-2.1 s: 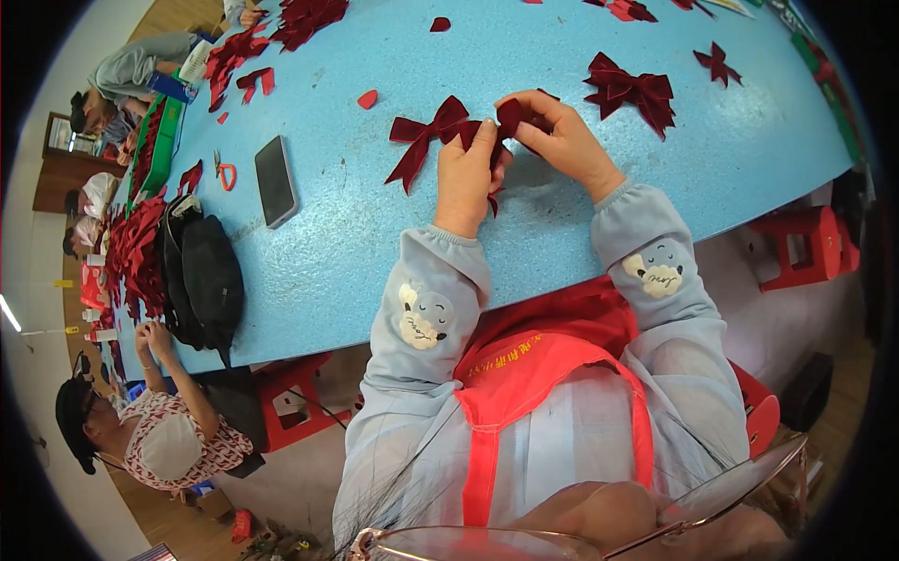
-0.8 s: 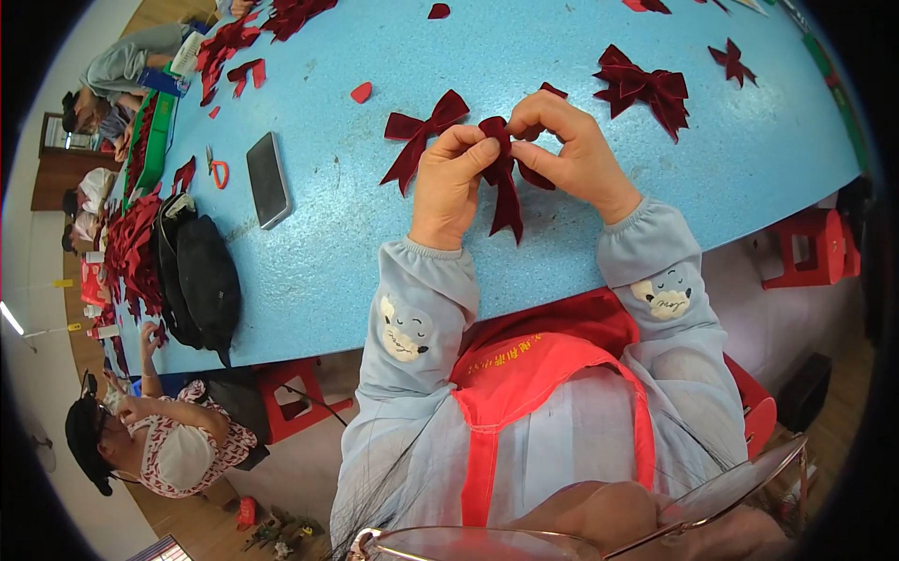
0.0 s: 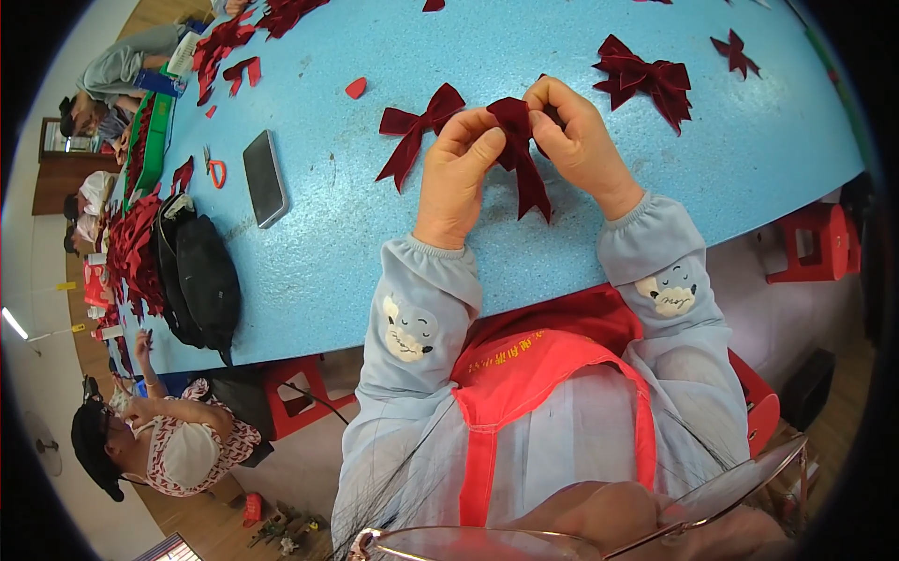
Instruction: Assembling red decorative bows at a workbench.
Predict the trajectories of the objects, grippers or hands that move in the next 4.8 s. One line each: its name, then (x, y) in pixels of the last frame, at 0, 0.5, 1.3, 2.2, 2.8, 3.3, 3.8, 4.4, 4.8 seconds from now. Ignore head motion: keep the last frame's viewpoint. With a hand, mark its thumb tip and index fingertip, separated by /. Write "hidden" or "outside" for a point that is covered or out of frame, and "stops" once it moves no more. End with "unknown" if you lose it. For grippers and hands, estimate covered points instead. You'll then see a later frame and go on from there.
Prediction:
dark red velvet ribbon bow: (515, 144) (510, 151) (520, 135) (547, 134) (535, 146) (516, 145) (517, 139) (512, 130) (510, 132)
left hand: (498, 127)/(499, 121) (499, 132)/(503, 131) (484, 123)/(483, 114) (509, 139)/(520, 125) (516, 147)/(520, 131) (505, 136)/(517, 139) (501, 125)/(514, 140) (492, 112)/(506, 124) (491, 109)/(503, 115)
right hand: (538, 116)/(539, 118) (524, 125)/(517, 112) (531, 109)/(523, 112) (564, 93)/(549, 103) (540, 104)/(541, 122) (528, 116)/(532, 120) (529, 125)/(527, 115) (524, 125)/(521, 114) (523, 122)/(515, 107)

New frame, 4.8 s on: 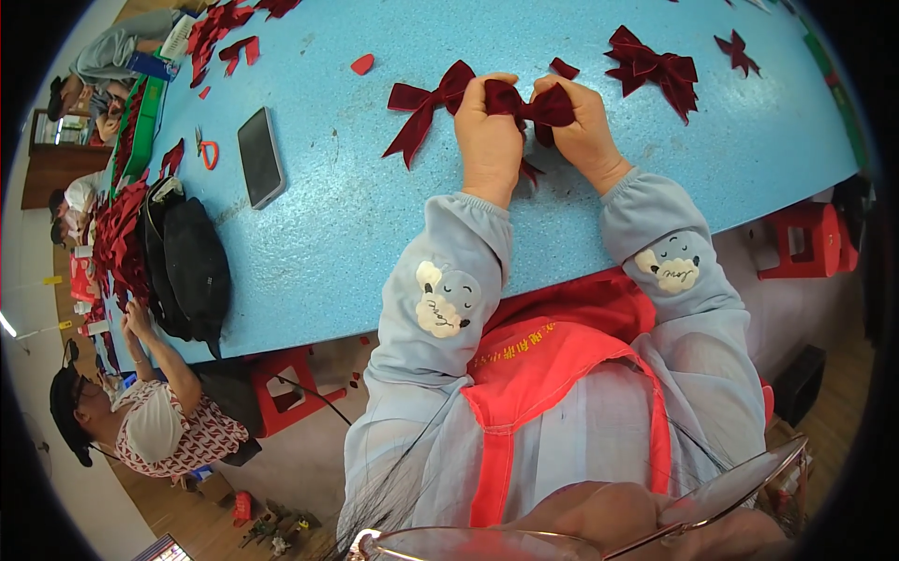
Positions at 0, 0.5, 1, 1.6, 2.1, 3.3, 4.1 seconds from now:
dark red velvet ribbon bow: (527, 111) (529, 115) (526, 115) (542, 99) (540, 91) (558, 93) (529, 90)
left hand: (508, 87)/(520, 93) (503, 81)/(519, 106) (493, 86)/(514, 111) (520, 96)/(533, 100) (546, 112)/(537, 114) (560, 135)/(561, 122) (516, 86)/(522, 89)
right hand: (539, 101)/(532, 86) (542, 100)/(533, 92) (541, 98)/(548, 110) (556, 69)/(550, 86) (558, 56)/(558, 89) (575, 50)/(562, 75) (551, 75)/(545, 61)

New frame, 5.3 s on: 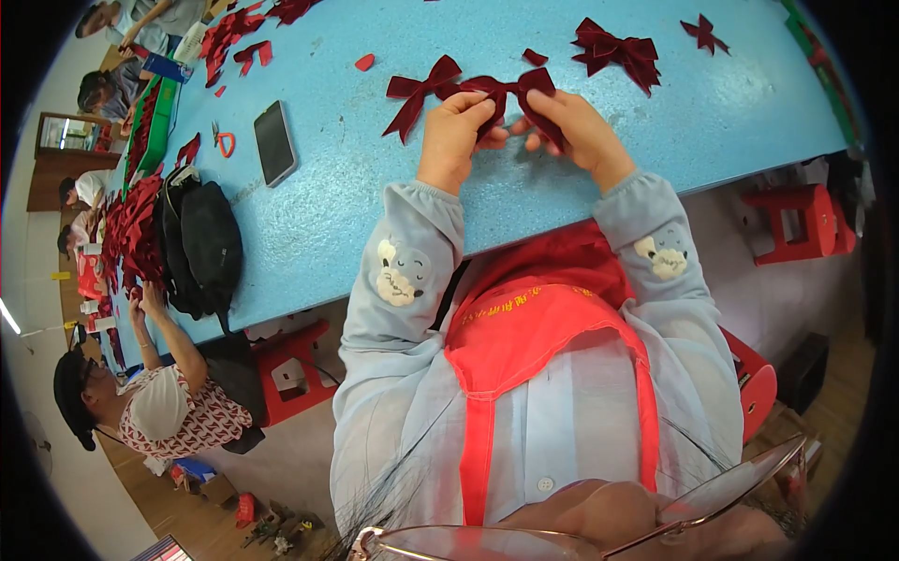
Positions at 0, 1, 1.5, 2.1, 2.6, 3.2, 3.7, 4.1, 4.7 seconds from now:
dark red velvet ribbon bow: (510, 90) (530, 137) (530, 137) (516, 114) (500, 134) (493, 138) (520, 148) (523, 158) (516, 154)
left hand: (494, 102)/(500, 102) (490, 234)/(492, 212) (498, 175)/(488, 147) (469, 123)/(476, 108) (462, 126)/(483, 115) (475, 137)/(493, 131) (498, 142)/(510, 141) (506, 154)/(515, 147) (503, 152)/(495, 140)
right hand: (533, 97)/(523, 106) (601, 225)/(595, 208) (595, 142)/(592, 121) (562, 106)/(556, 103) (551, 124)/(546, 118) (548, 138)/(526, 99) (545, 141)/(533, 115) (549, 136)/(549, 129) (518, 119)/(530, 126)

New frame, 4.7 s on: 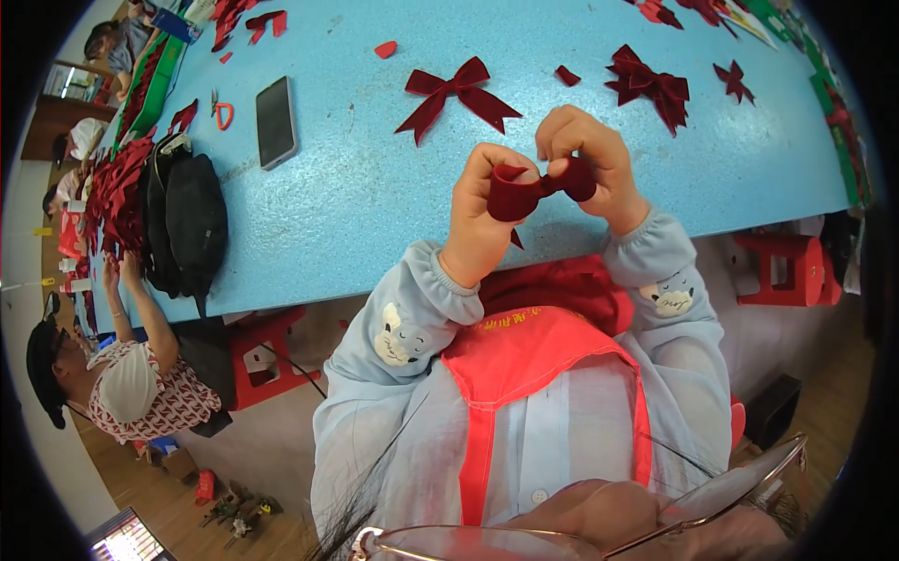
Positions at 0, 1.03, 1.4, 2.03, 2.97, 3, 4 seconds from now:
dark red velvet ribbon bow: (545, 185) (529, 134) (535, 131) (529, 135) (515, 130) (517, 131) (521, 118)
left hand: (531, 180)/(526, 166) (519, 118)/(526, 123) (526, 110)/(531, 128) (522, 107)/(527, 132) (515, 121)/(516, 118) (517, 120)/(517, 117) (511, 95)/(524, 109)
right hand: (556, 150)/(565, 158) (545, 98)/(552, 101) (540, 97)/(553, 119) (535, 96)/(547, 117) (511, 125)/(534, 119) (512, 122)/(536, 118) (536, 95)/(545, 114)

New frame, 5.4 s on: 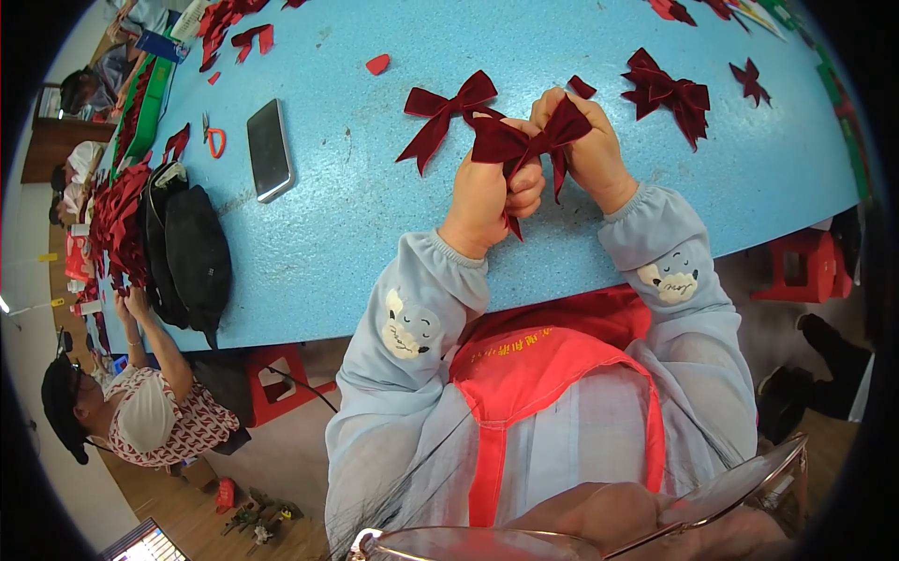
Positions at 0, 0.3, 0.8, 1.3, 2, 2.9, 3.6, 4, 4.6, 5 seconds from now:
dark red velvet ribbon bow: (535, 144) (537, 147) (522, 133) (533, 132) (521, 152) (527, 168) (517, 166) (549, 146) (604, 169) (609, 181)
left hand: (511, 126)/(539, 133) (507, 123)/(536, 130) (490, 111)/(527, 120) (506, 108)/(542, 118) (476, 111)/(520, 124) (506, 118)/(520, 143) (484, 113)/(510, 145) (527, 134)/(541, 139) (576, 157)/(586, 161) (592, 160)/(602, 167)
right hand: (547, 108)/(552, 128) (545, 108)/(553, 130) (547, 102)/(547, 120) (557, 90)/(552, 107) (538, 118)/(543, 119) (525, 131)/(538, 120) (528, 121)/(523, 125) (563, 110)/(562, 117) (639, 138)/(622, 153) (634, 147)/(624, 168)

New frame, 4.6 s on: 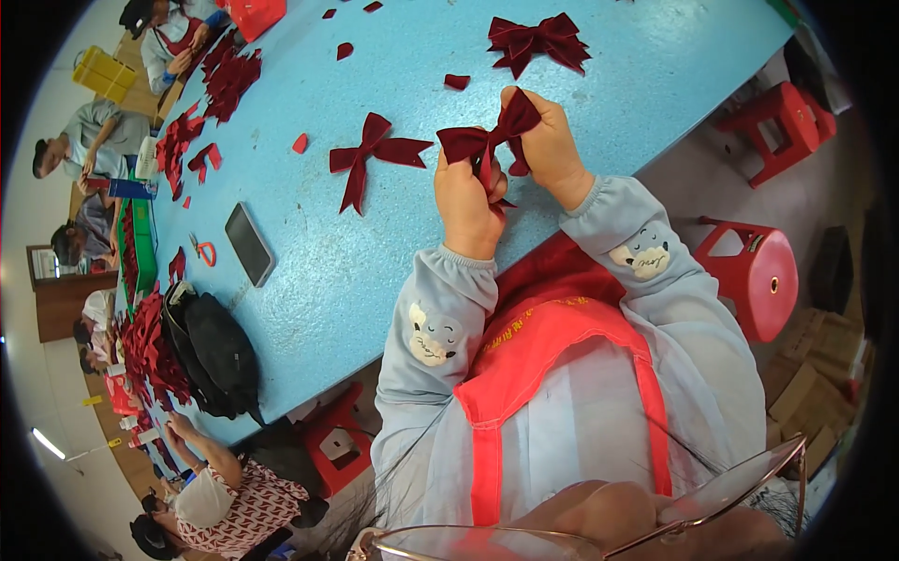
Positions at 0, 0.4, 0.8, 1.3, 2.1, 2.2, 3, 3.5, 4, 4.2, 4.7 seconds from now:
dark red velvet ribbon bow: (494, 139) (507, 146) (541, 161) (548, 194) (473, 199) (475, 194) (473, 157) (470, 168) (461, 155) (473, 170) (483, 168)
left hand: (468, 143)/(479, 141) (483, 137)/(495, 138) (526, 151)/(545, 153) (523, 174)/(559, 183) (452, 157)/(453, 158) (450, 150)/(451, 155) (452, 176)/(461, 171) (457, 171)/(466, 177) (444, 165)/(465, 166) (468, 188)/(470, 182) (470, 180)/(468, 175)
right hand: (506, 97)/(501, 117) (513, 106)/(514, 129) (552, 123)/(564, 133) (576, 161)/(570, 167) (471, 160)/(466, 168) (472, 159)/(467, 167) (485, 141)/(480, 137) (492, 136)/(477, 143) (494, 161)/(484, 159) (488, 167)/(476, 165) (488, 157)/(482, 156)

